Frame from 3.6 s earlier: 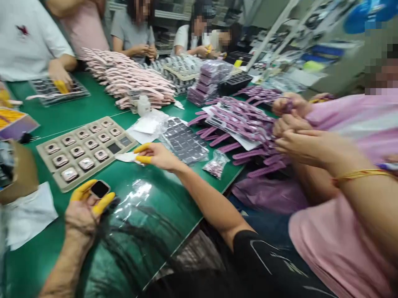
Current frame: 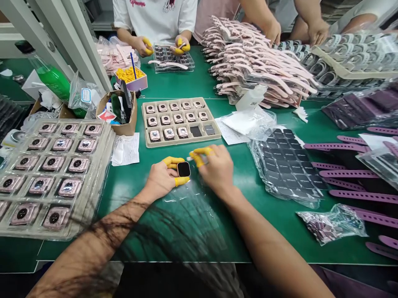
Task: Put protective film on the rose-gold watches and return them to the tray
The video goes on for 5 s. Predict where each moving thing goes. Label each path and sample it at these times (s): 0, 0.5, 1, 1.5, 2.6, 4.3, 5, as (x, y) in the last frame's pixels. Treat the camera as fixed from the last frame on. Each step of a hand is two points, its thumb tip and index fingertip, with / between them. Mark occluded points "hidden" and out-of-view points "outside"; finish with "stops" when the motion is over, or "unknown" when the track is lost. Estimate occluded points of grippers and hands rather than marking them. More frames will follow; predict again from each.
rose-gold watch: (183, 169) (161, 151) (166, 155) (170, 157) (189, 172) (197, 130) (197, 130)
rose-gold watch: (182, 132) (182, 132) (182, 132) (182, 132) (182, 132) hidden (184, 166)
small white wiping cloth: (198, 158) (222, 152) stops
black protective film piece: hidden (179, 171) (176, 173) hidden (189, 172) (197, 130) (197, 130)
left hand: (189, 181)/(184, 164) (174, 157)/(159, 147) (178, 162)/(161, 149) (183, 166)/(166, 152) (191, 183)/(189, 164) (189, 126)/(188, 121) (195, 166)/(185, 159)
right hand: (194, 159)/(193, 158) (177, 172)/(179, 164) (185, 178)/(174, 173) (183, 177)/(174, 175) (190, 172)/(193, 167) (181, 178)/(176, 172) (194, 168)/(196, 161)

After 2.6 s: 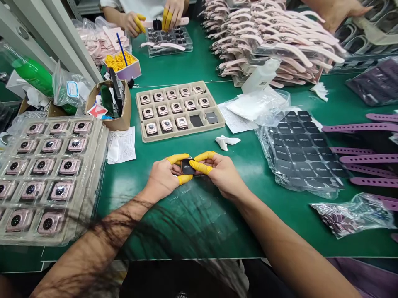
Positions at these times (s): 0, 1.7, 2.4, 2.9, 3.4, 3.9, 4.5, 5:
rose-gold watch: (188, 166) (196, 119) stops
rose-gold watch: (182, 123) hidden (184, 160) (204, 178) (205, 182) (183, 163) stops
small white wiping cloth: (226, 142) (226, 142) (226, 142) (226, 142) (226, 142) (217, 143) (194, 169) (191, 158)
black protective film piece: (190, 166) (196, 119) stops
left hand: (192, 179)/(189, 158) (187, 116)/(185, 110) (194, 162)/(183, 154) (187, 154)/(189, 155) (211, 191)/(205, 180) (192, 163)/(186, 150) (194, 178)/(186, 158) (193, 176)/(185, 158)
right hand: (189, 167)/(193, 162) (180, 173)/(175, 167) (193, 162)/(195, 155) (197, 158)/(206, 155) (216, 158)/(222, 157) (220, 141)/(221, 144) (198, 167)/(184, 168) (190, 162)/(189, 163)

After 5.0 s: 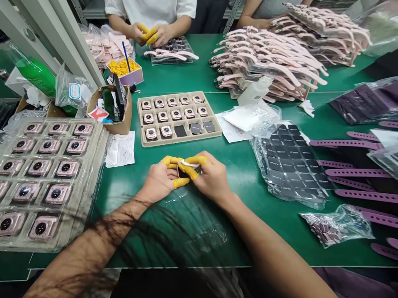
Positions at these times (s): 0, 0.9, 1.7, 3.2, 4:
rose-gold watch: (183, 171) (182, 171) (152, 145) (187, 167) (185, 172)
small white wiping cloth: (190, 165) (190, 165) (209, 155) stops
black protective film piece: hidden hidden (162, 173) (185, 160) (185, 171)
left hand: (192, 183)/(184, 165) (192, 184)/(183, 165) (164, 153)/(147, 143) (188, 168)/(183, 157) (196, 185)/(185, 166)
right hand: (189, 169)/(188, 170) (194, 160)/(195, 163) (169, 173)/(166, 168) (191, 162)/(192, 155) (188, 172)/(191, 169)

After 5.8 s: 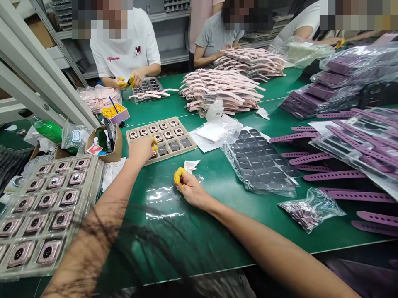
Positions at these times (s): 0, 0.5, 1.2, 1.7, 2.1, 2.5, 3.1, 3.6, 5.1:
small white wiping cloth: (191, 166) (191, 166) (191, 166) (191, 166) (191, 166) (191, 166) (186, 167) (165, 179) (168, 178)
left hand: (153, 151)/(154, 147) (149, 154)/(152, 155) (161, 177)/(161, 174) (162, 176)/(161, 174) (162, 176)/(161, 174) (166, 180)/(164, 177) (163, 176)/(159, 171) (172, 192)/(166, 176) (173, 193)/(166, 177)

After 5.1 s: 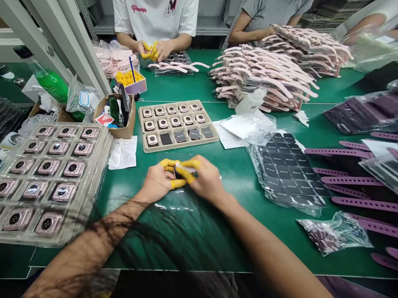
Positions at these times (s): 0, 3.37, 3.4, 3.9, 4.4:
rose-gold watch: (178, 172) (185, 169) (184, 168) (185, 169) (187, 169)
small white wiping cloth: (183, 168) (203, 147) stops
sheet of black protective films: hidden (297, 142) (297, 142) (288, 144) (295, 137)
left hand: (188, 185)/(180, 166) (196, 181)/(182, 162) stops

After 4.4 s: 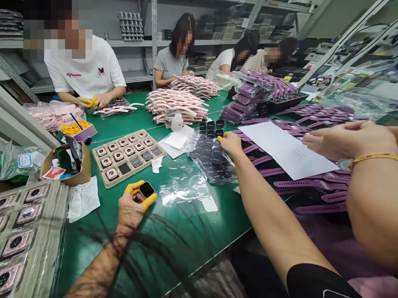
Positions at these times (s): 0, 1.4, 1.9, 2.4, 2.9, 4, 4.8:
rose-gold watch: (147, 190) (125, 190) (132, 193) (144, 199) (146, 200) (126, 169) (124, 166)
sheet of black protective films: (210, 139) (124, 224) stops
black protective film piece: hidden hidden (137, 232) (144, 197) (145, 199) (126, 169) (124, 166)
left hand: (156, 195)/(145, 184) (133, 196)/(122, 187) (141, 200)/(130, 189) (150, 207)/(143, 191) (150, 208)/(146, 192) (134, 177)/(125, 167) (112, 173)/(111, 176)
right hand: (219, 138)/(221, 137) (146, 233)/(139, 221) (148, 226)/(135, 232) (142, 193)/(146, 189) (143, 197)/(146, 193) (138, 218)/(132, 211) (137, 215)/(134, 206)

